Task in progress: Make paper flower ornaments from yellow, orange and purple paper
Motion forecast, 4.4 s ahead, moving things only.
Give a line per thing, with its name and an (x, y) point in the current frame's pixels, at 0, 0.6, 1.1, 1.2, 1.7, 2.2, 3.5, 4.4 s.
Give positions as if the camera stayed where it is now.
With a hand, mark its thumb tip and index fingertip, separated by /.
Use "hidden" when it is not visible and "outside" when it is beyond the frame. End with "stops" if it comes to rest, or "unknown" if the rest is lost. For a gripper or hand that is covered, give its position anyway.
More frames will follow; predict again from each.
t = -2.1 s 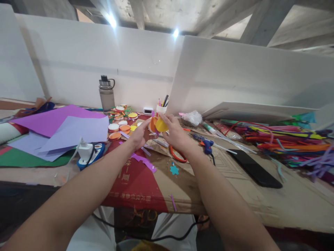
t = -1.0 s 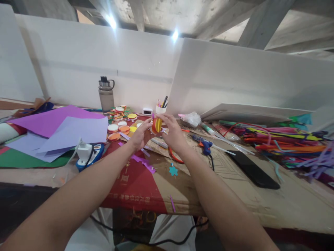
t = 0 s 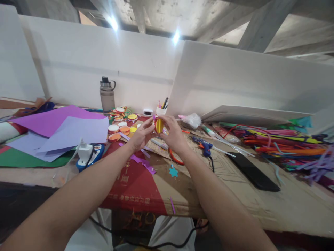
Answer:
yellow paper disc: (160, 125) (147, 120) (148, 120) (148, 120) (149, 120) (156, 125) (157, 125) (161, 125)
orange paper disc with purple tabs: (157, 125) (147, 124) (149, 125) (149, 125) (150, 125) hidden (152, 124) (156, 124)
left hand: (157, 125)/(160, 118) (146, 120)/(151, 116) (147, 119)/(150, 114) (147, 119)/(150, 115) (147, 119)/(150, 116) (157, 124)/(155, 121) (157, 124)/(158, 123) (156, 121)/(160, 120)
right hand: (162, 133)/(156, 117) (164, 122)/(166, 113) (161, 124)/(161, 118) (161, 124)/(161, 119) (162, 124)/(161, 119) (164, 122)/(162, 119) (157, 131)/(157, 118) (157, 132)/(160, 117)

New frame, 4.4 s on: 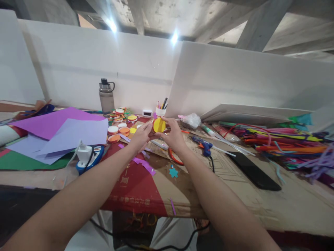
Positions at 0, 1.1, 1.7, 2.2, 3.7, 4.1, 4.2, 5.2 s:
yellow paper disc: (160, 125) (157, 127) (171, 122) (171, 122) (159, 123) (159, 124) (159, 124) (156, 124)
orange paper disc with purple tabs: (155, 125) (155, 122) (171, 125) (171, 126) (158, 119) (158, 119) (158, 119) (153, 121)
left hand: (155, 122)/(159, 121) (157, 126)/(156, 121) (162, 136)/(162, 139) (179, 165)/(182, 165) (156, 125)/(155, 122) (158, 126)/(156, 124) (158, 127)/(155, 125) (155, 124)/(155, 124)
right hand: (156, 133)/(159, 118) (162, 123)/(160, 122) (174, 121)/(175, 122) (174, 122)/(176, 123) (163, 123)/(163, 119) (164, 122)/(162, 120) (164, 122)/(162, 120) (160, 128)/(161, 115)

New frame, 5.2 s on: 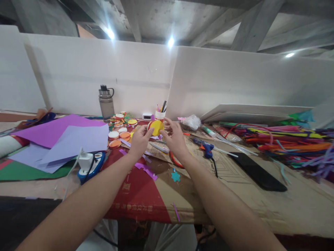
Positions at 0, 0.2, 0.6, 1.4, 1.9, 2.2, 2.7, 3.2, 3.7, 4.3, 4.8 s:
orange paper disc with purple tabs: (153, 125) (153, 126) (155, 127) hidden hidden hidden hidden hidden hidden (156, 128) (156, 131)
left hand: (155, 128)/(155, 128) (156, 129)/(155, 128) (154, 127)/(154, 129) (151, 126)/(152, 127) (148, 127)/(152, 124) (148, 127)/(152, 125) (152, 126)/(152, 127) (155, 130)/(156, 131) (155, 130)/(156, 132) (156, 128)/(159, 124) (154, 126)/(157, 127)
right hand: (161, 131)/(161, 119) (156, 136)/(158, 119) (159, 135)/(158, 119) (158, 132)/(159, 120) (165, 126)/(162, 123) (164, 126)/(161, 124) (163, 126)/(160, 125) (162, 130)/(161, 132) (160, 133)/(159, 128) (157, 137)/(157, 122) (162, 137)/(158, 118)

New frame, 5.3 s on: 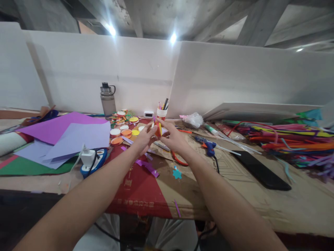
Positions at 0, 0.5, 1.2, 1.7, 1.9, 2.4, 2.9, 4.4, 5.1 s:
yellow paper disc: (160, 129) (162, 125) (160, 126) (161, 127) (161, 126) (161, 130) (150, 125) (160, 128) (165, 135)
orange paper disc with purple tabs: (158, 129) (157, 124) (156, 125) (157, 125) (157, 125) (157, 127) (152, 129) (155, 128) (163, 133)
left hand: (158, 125)/(159, 123) (159, 128)/(157, 116) (159, 131)/(158, 115) (158, 130)/(159, 117) (159, 130)/(159, 117) (161, 131)/(162, 126) (149, 124)/(152, 121) (154, 122)/(160, 123) (164, 133)/(166, 122)
right hand: (160, 137)/(155, 118) (160, 133)/(161, 116) (156, 133)/(159, 114) (157, 133)/(158, 119) (157, 133)/(158, 119) (161, 136)/(158, 121) (172, 119)/(170, 119) (158, 135)/(160, 120) (165, 123)/(164, 129)

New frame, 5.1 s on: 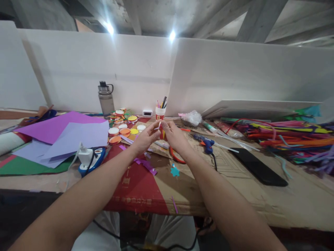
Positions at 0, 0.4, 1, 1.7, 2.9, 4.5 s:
yellow paper disc: (163, 133) (159, 125) (160, 124) (160, 125) (151, 125) (156, 128)
orange paper disc with purple tabs: (161, 131) (156, 124) (155, 124) (156, 123) (152, 130) (151, 127)
left hand: (161, 132)/(164, 121) (156, 125)/(157, 115) (155, 126)/(156, 114) (156, 127)/(159, 116) (151, 125)/(154, 121) (157, 128)/(155, 128)
right hand: (162, 121)/(161, 127) (154, 132)/(156, 119) (155, 133)/(159, 119) (156, 134)/(161, 120) (165, 120)/(163, 124) (157, 135)/(155, 120)

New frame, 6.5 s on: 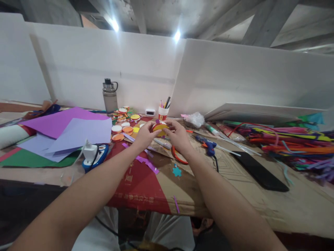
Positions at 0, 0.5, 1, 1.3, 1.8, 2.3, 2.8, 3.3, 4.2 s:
yellow paper disc: (160, 130) (163, 130) (164, 129) (162, 129) (158, 127) (161, 127) (162, 126) (163, 123) (157, 147)
orange paper disc with purple tabs: (159, 125) hidden hidden hidden (158, 130) (157, 125) (156, 126) (153, 124) (144, 120)
left hand: (161, 130)/(159, 128) (164, 131)/(163, 128) (163, 129)/(162, 129) (160, 129)/(161, 129) (157, 127)/(158, 126) (162, 128)/(159, 126) (156, 121)/(159, 121) (148, 117)/(156, 119) (137, 114)/(145, 113)
right hand: (164, 128)/(162, 124) (164, 128)/(166, 126) (164, 128)/(165, 128) (163, 126)/(164, 128) (166, 122)/(164, 125) (161, 134)/(162, 120) (159, 133)/(162, 118) (160, 131)/(164, 119) (191, 133)/(195, 131)

